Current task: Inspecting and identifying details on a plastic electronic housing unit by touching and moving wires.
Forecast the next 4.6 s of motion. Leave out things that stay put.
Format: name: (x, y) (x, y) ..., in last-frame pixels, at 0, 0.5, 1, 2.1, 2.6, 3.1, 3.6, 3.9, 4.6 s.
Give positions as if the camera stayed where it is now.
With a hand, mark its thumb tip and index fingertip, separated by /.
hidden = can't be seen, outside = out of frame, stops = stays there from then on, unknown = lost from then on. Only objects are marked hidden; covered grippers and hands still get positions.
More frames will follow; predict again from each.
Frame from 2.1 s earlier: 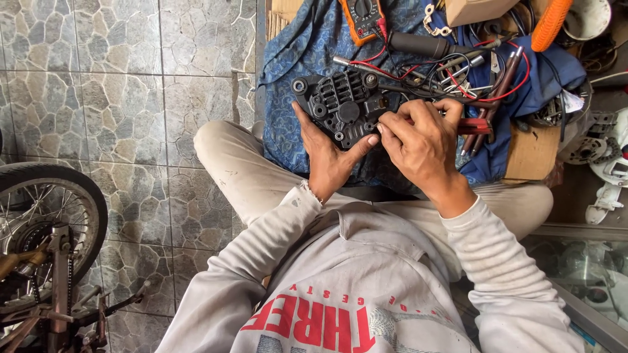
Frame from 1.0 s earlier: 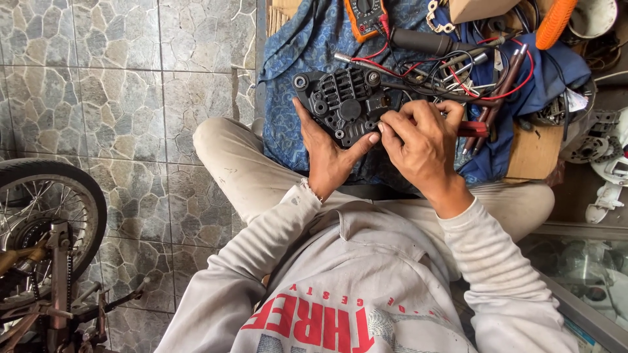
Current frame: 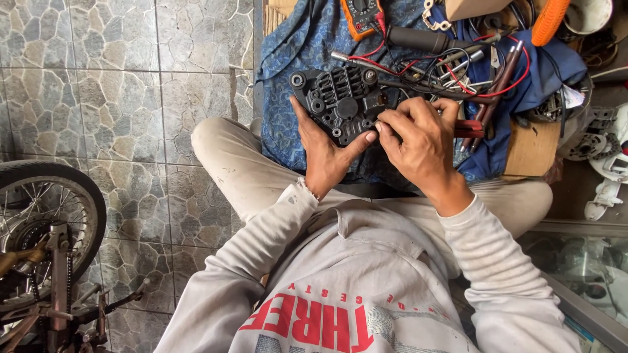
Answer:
black finned alternator housing: (341, 102) (339, 103) (340, 94) (340, 94) (345, 96) (343, 92) (344, 95) (338, 92) (336, 89)
red-handled pliers: (464, 128) (463, 131) (400, 138) hidden (400, 141) (386, 142) (452, 136) (450, 137) (451, 122)
left hand: (376, 137)/(288, 95) (373, 140)/(287, 93) (379, 199)/(377, 161) (378, 166)/(370, 138) (371, 141)/(301, 73) (367, 135)/(288, 59) (362, 137)/(297, 65) (366, 129)/(286, 74) (370, 122)/(282, 81)
right hand: (379, 120)/(381, 118) (382, 124)/(384, 121) (405, 139)/(409, 133) (392, 144)/(393, 141) (400, 150)/(401, 139) (379, 150)/(381, 135) (382, 127)/(372, 118) (371, 118)/(377, 110) (368, 103)/(371, 100)

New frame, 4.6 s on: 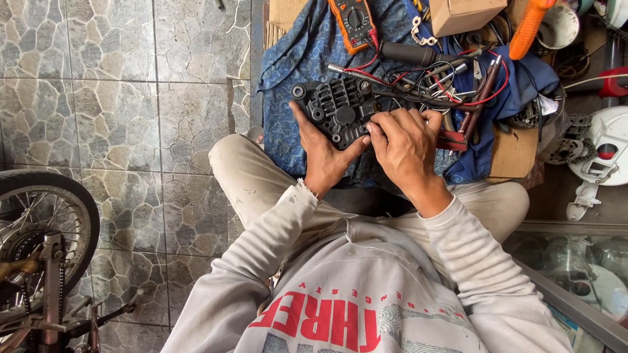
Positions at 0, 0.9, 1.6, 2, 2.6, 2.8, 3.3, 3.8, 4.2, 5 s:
red-handled pliers: (446, 140) (446, 134) (450, 123) (448, 118) (445, 115) stops
left hand: (371, 139)/(287, 101) (371, 140)/(289, 98) (369, 142)/(292, 96) (366, 144)/(295, 89) (366, 146)/(295, 89) (364, 148)/(296, 86) (362, 149)/(300, 81) stops
right hand: (369, 122)/(372, 119) (369, 122)/(372, 118) (369, 127)/(373, 125) (368, 129)/(372, 128) (366, 127)/(369, 126) (367, 131)/(372, 131) (363, 135)/(367, 133) stops

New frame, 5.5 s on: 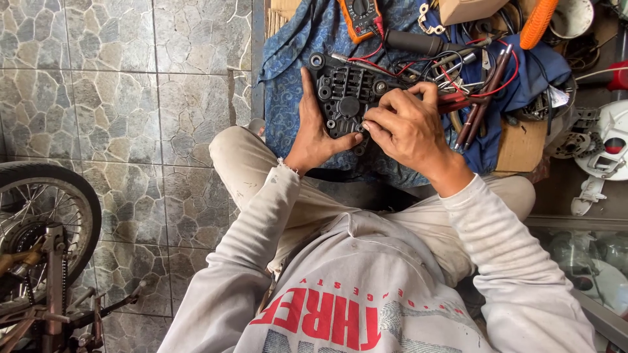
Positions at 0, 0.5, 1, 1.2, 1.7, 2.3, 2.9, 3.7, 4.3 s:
red-handled pliers: (447, 102) (450, 120) (452, 124) (454, 123) (453, 119) (464, 136) (465, 141) (453, 130) (455, 133)
left hand: (364, 139)/(299, 66) (365, 139)/(301, 67) (374, 133)/(292, 82) (374, 134)/(293, 83) (370, 135)/(292, 81) (372, 152)/(360, 110) (387, 176)/(376, 129) (366, 146)/(297, 67) (368, 147)/(301, 72)
right hand: (366, 120)/(369, 118) (367, 122)/(371, 119) (371, 114)/(375, 112) (373, 114)/(376, 112) (369, 118)/(373, 116) (390, 125)/(394, 117) (394, 127)/(399, 118) (373, 120)/(377, 118) (375, 122)/(378, 120)

